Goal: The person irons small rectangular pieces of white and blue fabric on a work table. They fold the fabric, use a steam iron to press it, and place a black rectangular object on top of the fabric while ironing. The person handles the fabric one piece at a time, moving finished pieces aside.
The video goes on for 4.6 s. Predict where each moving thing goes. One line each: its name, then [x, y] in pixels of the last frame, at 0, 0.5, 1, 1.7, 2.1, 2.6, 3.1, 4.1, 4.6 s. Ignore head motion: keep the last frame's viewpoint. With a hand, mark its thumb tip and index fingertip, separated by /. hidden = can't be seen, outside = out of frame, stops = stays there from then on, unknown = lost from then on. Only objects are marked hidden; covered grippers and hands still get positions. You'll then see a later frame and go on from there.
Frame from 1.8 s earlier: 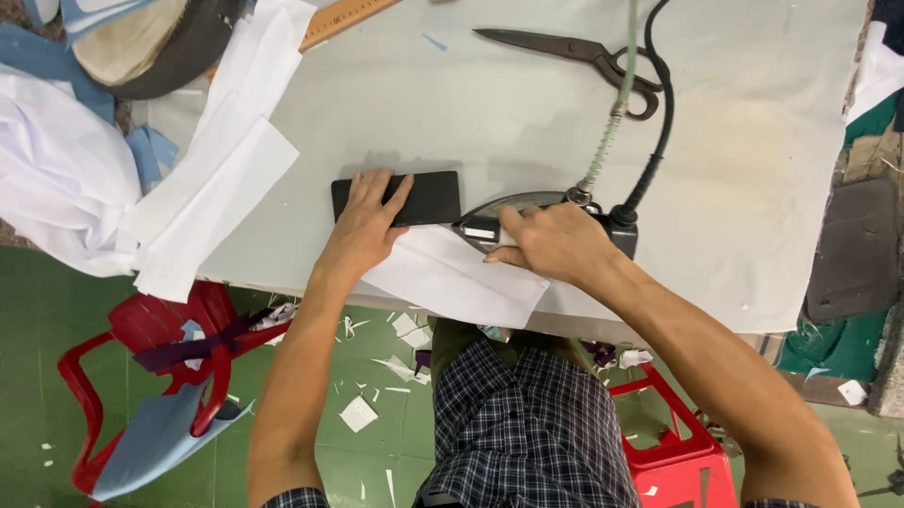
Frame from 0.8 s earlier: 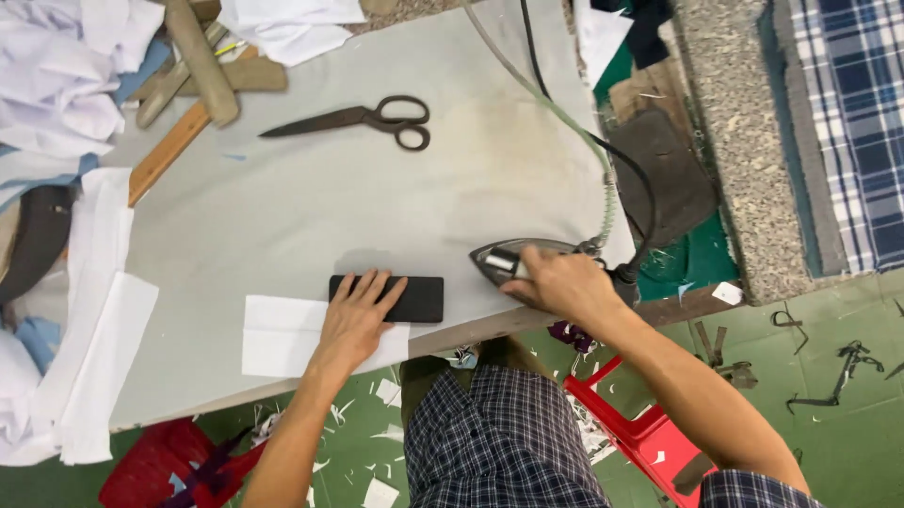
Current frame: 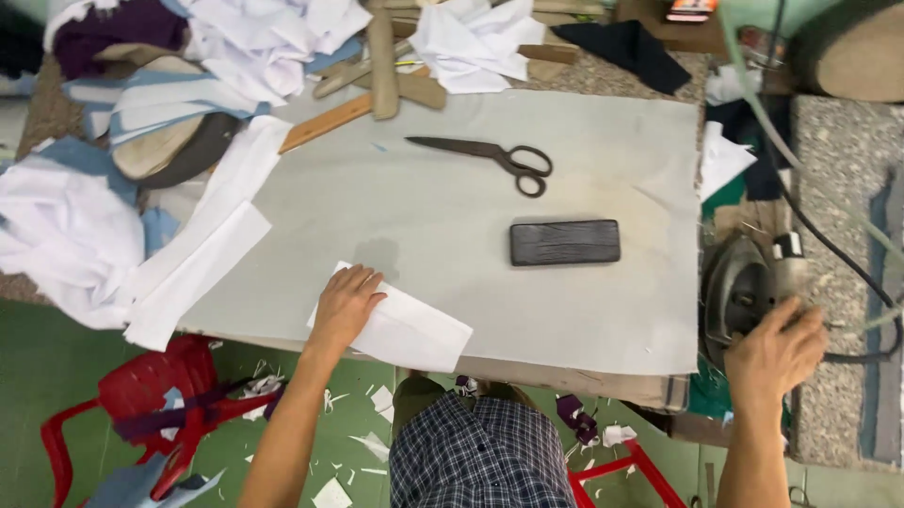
white rectangular fabric piece: [395, 322] [398, 329] [257, 296] [259, 264] [248, 267] [177, 315] [107, 423] [154, 393] [154, 393]
stack of long white fabric strips: [205, 237] [205, 237] [205, 237] [267, 216] [248, 214] [174, 272] [78, 401] [143, 392] [143, 392]
left hand: [382, 296]/[379, 276] [389, 331]/[397, 288] [224, 304]/[220, 280] [237, 275]/[209, 261] [212, 272]/[209, 259] [100, 364]/[116, 344] [55, 478]/[60, 474] [67, 370]/[40, 358] [193, 190]/[169, 161]
right hand: [754, 339]/[800, 303] [436, 322]/[437, 278] [280, 278]/[282, 251] [256, 228]/[275, 212] [200, 241]/[249, 235] [89, 287]/[100, 268] outside [120, 375]/[110, 356] [248, 217]/[241, 202]

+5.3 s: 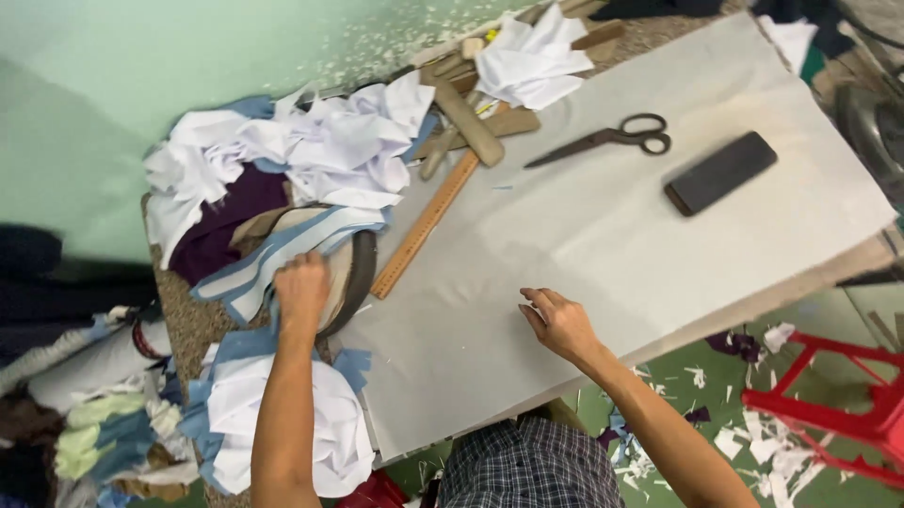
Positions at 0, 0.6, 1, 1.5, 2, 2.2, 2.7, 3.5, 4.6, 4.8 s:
steam iron: [873, 134] [873, 134] [873, 134] [873, 134] [873, 134] [873, 134] [873, 134] [873, 134] outside [799, 207]
blue fabric piece with white strip: hidden [340, 259] [544, 275] [529, 274] [618, 257] [657, 241] [667, 246] [622, 308] [591, 313] [586, 316]
blue fabric piece with white strip: hidden [362, 247] [556, 269] [548, 279] [548, 279] [542, 273] [413, 282] stops
left hand: [315, 264]/[310, 262] [334, 314]/[327, 307] [524, 296]/[528, 282] [509, 330]/[500, 310] [524, 322]/[516, 304] [546, 306]/[529, 280] [634, 293]/[639, 263] [659, 281]/[650, 260] [580, 346]/[542, 329] [524, 367]/[486, 352]
right hand: [527, 307]/[523, 295] [690, 247]/[715, 218] [650, 242]/[653, 211] [585, 296]/[585, 255] [680, 274]/[684, 258] [727, 261]/[726, 246] [740, 275]/[731, 278] outside outside [792, 203]/[798, 186]

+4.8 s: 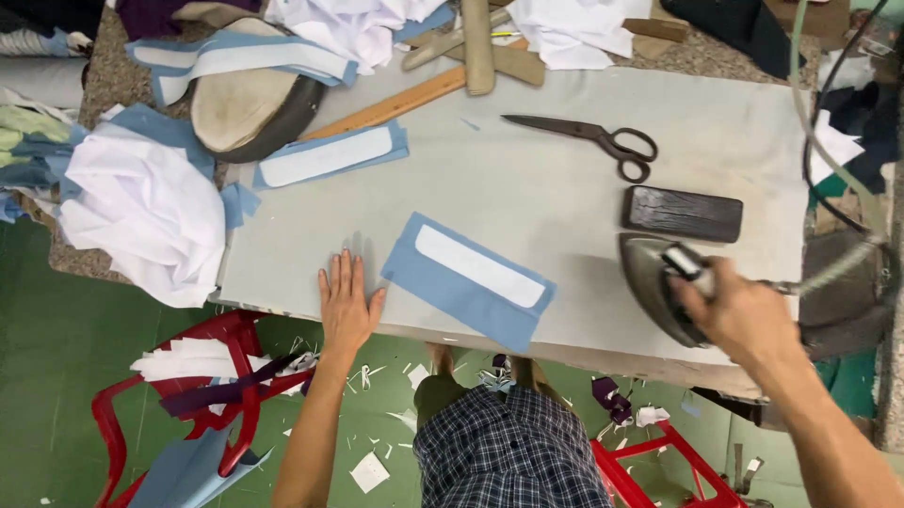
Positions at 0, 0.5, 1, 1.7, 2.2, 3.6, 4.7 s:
steam iron: [692, 294] [467, 233] [536, 267] [635, 279] [634, 281] [598, 305] [595, 313]
left hand: [382, 289]/[357, 257] [361, 281]/[326, 251] [367, 381]/[358, 350] [469, 365]/[462, 317] [512, 309]/[507, 304] [502, 311]/[527, 299] [495, 298]/[511, 287]
right hand: [682, 281]/[703, 272] [417, 231]/[444, 216] [491, 265]/[524, 252] [642, 300]/[665, 259] [634, 322]/[656, 281] [571, 294]/[592, 275] [569, 321]/[584, 299]

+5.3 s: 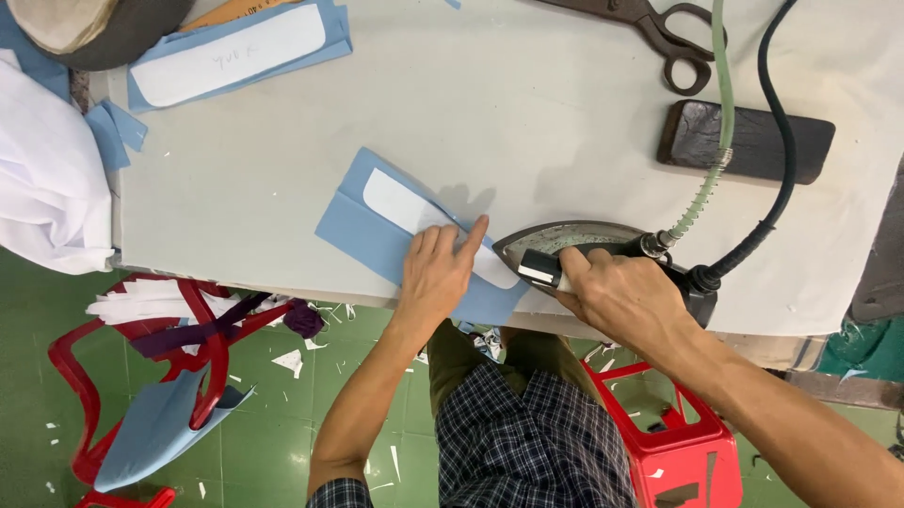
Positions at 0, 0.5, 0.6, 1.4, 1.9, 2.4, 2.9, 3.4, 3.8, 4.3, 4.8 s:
steam iron: [600, 268] [573, 243] [570, 245] [544, 230] [542, 230] [518, 215] [500, 195] [499, 200] [478, 192] [478, 195] [435, 168]
blue fabric piece with white strip: [424, 240] [420, 241] [421, 241] [421, 242] [421, 241] [419, 240] [417, 241] [412, 241] [415, 245] [413, 247] [404, 247]
left hand: [467, 240]/[484, 221] [457, 256]/[473, 243] [458, 257]/[472, 243] [452, 253]/[449, 229] [426, 221]/[432, 202] [415, 223]/[415, 205] [410, 222]/[409, 199] [407, 197]/[404, 159] [396, 216]/[392, 175] [393, 213]/[372, 169] [390, 212]/[362, 169]
right hand: [571, 300]/[583, 274] [535, 261]/[557, 239] [535, 272]/[555, 250] [504, 255]/[528, 233] [503, 250]/[524, 228] [478, 236]/[503, 215] [460, 211]/[491, 191] [455, 220]/[481, 194] [439, 209]/[453, 165] [489, 230]/[482, 176] [395, 179]/[425, 150]

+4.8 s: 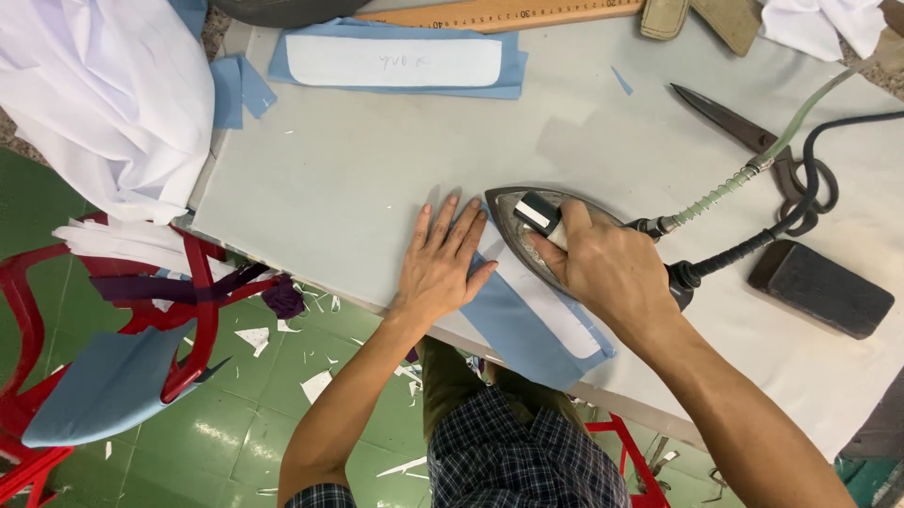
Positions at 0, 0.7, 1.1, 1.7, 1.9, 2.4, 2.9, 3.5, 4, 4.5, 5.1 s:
steam iron: [582, 243] [544, 227] [544, 225] [563, 231] [564, 231] [566, 231] [618, 270] [638, 328] [648, 358] [740, 350] [714, 343]
black rectangular block: [822, 288] [822, 288] [783, 289] [620, 397] [495, 359] [364, 192] [486, 201] [529, 219] [521, 215] [591, 308] [593, 312]
blue fabric piece with white strip: [520, 303] [529, 302] [529, 302] [529, 302] [529, 302] [529, 302] [529, 302] [532, 309] [514, 304] [491, 280] [491, 280]
left hand: [501, 259]/[486, 210] [724, 340]/[762, 306] [714, 341]/[743, 307] [587, 423]/[610, 372] [472, 391]/[480, 339] [386, 218]/[360, 175] [491, 235]/[501, 186] [536, 248]/[542, 201] [518, 252]/[540, 196] [559, 323]/[611, 309] [564, 332]/[609, 313]
right hand: [540, 241]/[572, 220] [512, 231]/[544, 221] [511, 229]/[544, 219] [517, 231]/[546, 205] [518, 235]/[547, 209] [516, 237]/[553, 226] [579, 286]/[614, 267] [617, 342]/[644, 326] [630, 387]/[652, 357] [772, 403]/[831, 376] [743, 361]/[791, 334]

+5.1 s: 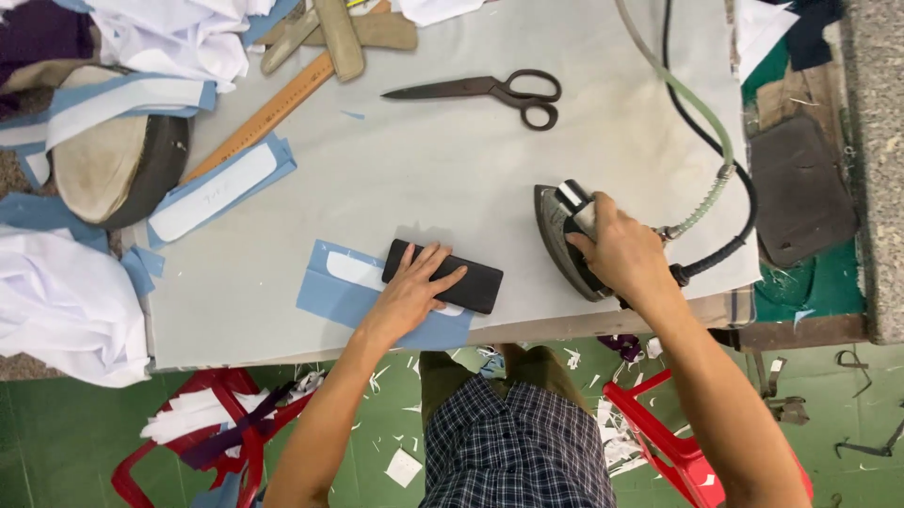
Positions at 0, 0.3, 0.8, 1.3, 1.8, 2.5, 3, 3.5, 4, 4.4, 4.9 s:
steam iron: [586, 243] [583, 242] [583, 241] [591, 231] [560, 268] [563, 252] [602, 208] [611, 212] stops
black rectangular block: [444, 275] [439, 260] [488, 151] [493, 143] stops
blue fabric piece with white strip: [384, 295] [384, 295] [384, 295] [330, 298] [226, 291] [226, 291] [226, 291] [226, 291] [226, 291] [226, 291] hidden
blue fabric piece with white strip: [219, 190] [219, 190] [219, 190] [219, 190] [212, 193] [340, 233] [442, 268] [442, 271] [444, 266] [484, 300] outside
left hand: [447, 303]/[468, 269] [442, 288]/[459, 248] [501, 198]/[508, 164] [324, 309]/[308, 272] [271, 206]/[259, 180] [375, 249]/[380, 248] [438, 326]/[437, 311] [419, 294]/[417, 278] [474, 310]/[490, 275] [524, 336]/[510, 323] outside
right hand: [573, 245]/[598, 201] [571, 244]/[590, 225] [570, 239]/[590, 210] [567, 215]/[599, 200] [550, 245]/[585, 247] [562, 240]/[589, 232] [593, 181]/[634, 149] [562, 375]/[577, 368] [531, 464]/[547, 469] outside outside

